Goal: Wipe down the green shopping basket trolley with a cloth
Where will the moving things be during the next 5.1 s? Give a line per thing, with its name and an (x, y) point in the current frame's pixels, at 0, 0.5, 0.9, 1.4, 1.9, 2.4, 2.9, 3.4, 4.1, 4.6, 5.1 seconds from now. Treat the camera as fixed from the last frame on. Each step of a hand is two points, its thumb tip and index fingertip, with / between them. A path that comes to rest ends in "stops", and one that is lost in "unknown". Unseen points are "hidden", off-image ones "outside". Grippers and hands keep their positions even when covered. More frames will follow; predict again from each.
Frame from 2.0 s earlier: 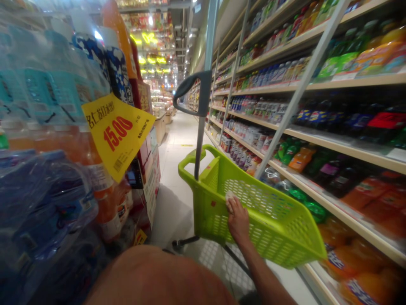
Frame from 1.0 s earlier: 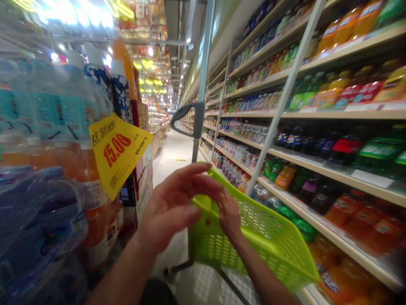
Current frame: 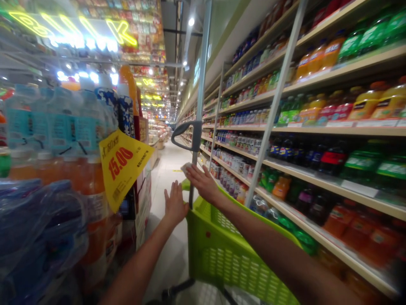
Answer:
small white cloth: (186, 169) (187, 190) (190, 173) (191, 166) (187, 188) (189, 179) (191, 175) (191, 176) (191, 175) (189, 189) (191, 173)
left hand: (217, 197)/(213, 180) (214, 204)/(211, 186) (215, 205)/(213, 186) (214, 205)/(213, 185) (214, 206)/(212, 186) (216, 205)/(214, 186) (215, 203)/(214, 185) (216, 201)/(214, 182) (216, 201)/(214, 182) (218, 208)/(217, 189) (218, 207)/(214, 188)
right hand: (226, 176)/(217, 171) (226, 199)/(217, 194) (229, 188)/(220, 181) (229, 181)/(219, 173) (225, 197)/(217, 191) (227, 193)/(218, 187) (230, 190)/(221, 183) (230, 191)/(220, 184) (229, 190)/(220, 184) (229, 201)/(220, 195) (230, 186)/(221, 179)

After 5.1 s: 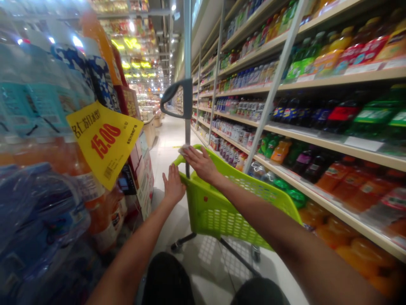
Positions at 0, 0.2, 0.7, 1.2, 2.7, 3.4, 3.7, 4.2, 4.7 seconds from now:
small white cloth: (183, 149) (183, 168) (184, 146) (186, 156) (189, 196) (200, 195) (206, 185) (210, 202) (220, 200)
right hand: (225, 158)/(215, 152) (225, 173)/(217, 169) (224, 155)/(214, 150) (226, 167)/(216, 161) (225, 207)/(220, 202) (237, 209)/(230, 203) (243, 203)/(235, 195) (247, 216)/(241, 208) (257, 217)/(250, 209)

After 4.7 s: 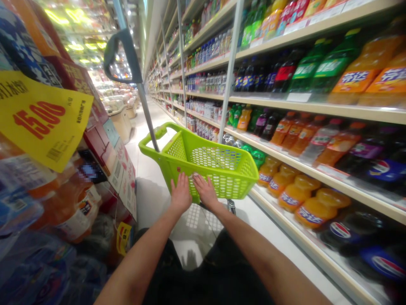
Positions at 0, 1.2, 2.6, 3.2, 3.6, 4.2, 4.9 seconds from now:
small white cloth: (196, 176) (217, 170) (242, 182) (238, 177) (234, 169) (226, 166) (217, 167)
left hand: (220, 189)/(219, 172) (241, 189)/(243, 172) (269, 195)/(274, 180) (260, 193)/(264, 178) (253, 188)/(257, 173) (242, 187)/(245, 172) (234, 184)/(237, 170)
right hand: (231, 183)/(224, 178) (253, 182)/(246, 175) (281, 197)/(274, 187) (274, 193)/(267, 184) (270, 185)/(263, 176) (261, 181)/(254, 173) (251, 180)/(243, 173)

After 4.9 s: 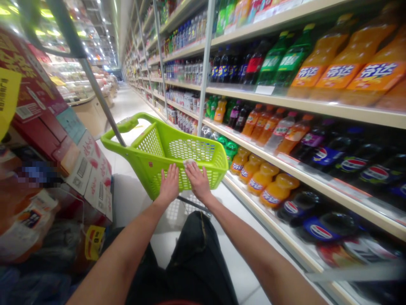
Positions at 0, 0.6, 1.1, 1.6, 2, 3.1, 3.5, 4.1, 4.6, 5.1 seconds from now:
small white cloth: (189, 164) (182, 166) (177, 179) (172, 177) (154, 165) (149, 183) (135, 170) (122, 168) (127, 166) (149, 184)
left hand: (208, 179)/(210, 164) (203, 178)/(205, 164) (195, 183)/(198, 168) (190, 181)/(191, 167) (181, 176)/(181, 161) (170, 182)/(171, 167) (166, 180)/(166, 164) (156, 182)/(154, 165) (159, 182)/(157, 164) (172, 184)/(174, 169)
right hand: (224, 174)/(217, 167) (217, 175)/(210, 169) (212, 183)/(204, 177) (208, 181)/(200, 176) (193, 170)/(185, 164) (187, 180)/(180, 177) (177, 171)/(169, 167) (167, 169)/(161, 166) (171, 169)/(163, 165) (187, 180)/(181, 178)

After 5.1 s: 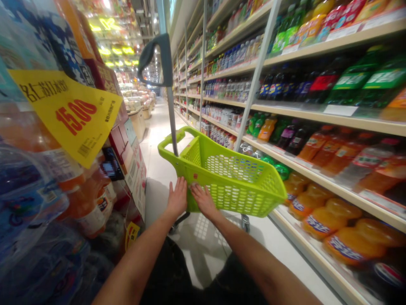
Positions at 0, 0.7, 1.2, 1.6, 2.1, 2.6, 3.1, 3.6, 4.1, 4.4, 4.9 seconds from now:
small white cloth: (193, 186) (209, 183) (223, 181) (235, 175) (261, 180) (242, 180) (247, 192) (212, 195) (184, 184) (183, 182) (189, 181)
left hand: (216, 191)/(218, 176) (229, 194)/(233, 178) (247, 197)/(252, 182) (256, 193)/(260, 178) (260, 191)/(265, 175) (237, 181)/(239, 166) (221, 188)/(225, 172) (216, 197)/(218, 178) (212, 196)/(214, 177) (196, 189)/(195, 166) (199, 193)/(202, 169)
right hand: (228, 190)/(222, 187) (246, 194)/(237, 187) (261, 197)/(253, 190) (274, 193)/(266, 184) (306, 201)/(296, 189) (280, 190)/(274, 179) (283, 195)/(276, 183) (254, 194)/(247, 182) (234, 189)/(227, 175) (230, 186)/(224, 172) (235, 188)/(227, 175)

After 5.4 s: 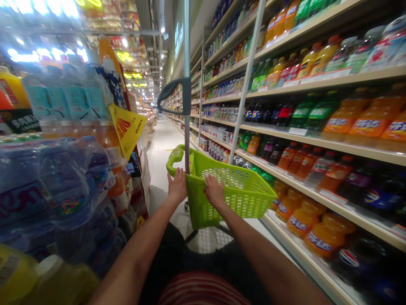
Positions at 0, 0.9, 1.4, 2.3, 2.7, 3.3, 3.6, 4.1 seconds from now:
small white cloth: (207, 178) (200, 177) (204, 180) (194, 174) (201, 178) (199, 176) (222, 185) (211, 182)
left hand: (217, 181)/(217, 167) (224, 184)/(226, 172) stops
right hand: (240, 180)/(235, 172) (235, 182)/(230, 174) (241, 184)/(235, 176) (232, 183)/(224, 174) (236, 186)/(230, 177) (234, 185)/(228, 176) (256, 191)/(248, 181) (246, 188)/(239, 179)

